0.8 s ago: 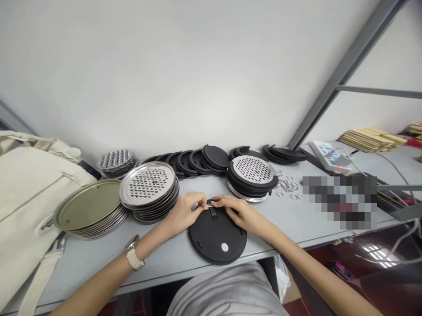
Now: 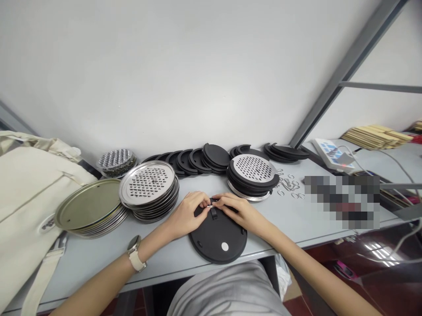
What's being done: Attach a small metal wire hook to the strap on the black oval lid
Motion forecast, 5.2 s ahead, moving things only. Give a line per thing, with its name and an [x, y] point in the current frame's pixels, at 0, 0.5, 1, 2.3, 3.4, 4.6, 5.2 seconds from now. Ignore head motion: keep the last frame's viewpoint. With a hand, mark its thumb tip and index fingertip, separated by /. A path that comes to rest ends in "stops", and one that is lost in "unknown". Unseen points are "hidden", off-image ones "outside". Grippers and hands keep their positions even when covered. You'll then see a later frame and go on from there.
small metal wire hook: [211, 205] [212, 207] [217, 219] [217, 215] [217, 213] [215, 202] [214, 203]
left hand: [207, 207]/[210, 208] [209, 209]/[208, 212] [209, 221]/[208, 225] [208, 218]/[209, 222] [210, 213]/[216, 200] [206, 202]/[214, 203] [208, 203]/[211, 206]
right hand: [221, 207]/[216, 210] [222, 207]/[216, 209] [222, 208]/[220, 212] [221, 220]/[219, 212] [223, 214]/[221, 214] [228, 198]/[221, 197] [222, 203]/[219, 205]

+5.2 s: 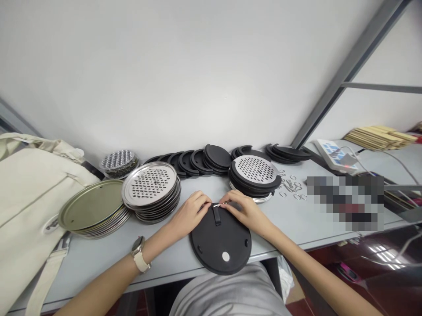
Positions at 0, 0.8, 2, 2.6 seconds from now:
small metal wire hook: [216, 205] [216, 206] [221, 201] [221, 195]
left hand: [210, 204]/[213, 207] [210, 204]/[212, 208] [206, 198]/[211, 201] [214, 204]/[214, 198]
right hand: [224, 204]/[221, 206] [225, 207]/[222, 210] [232, 196]/[226, 195] [232, 199]/[226, 196]

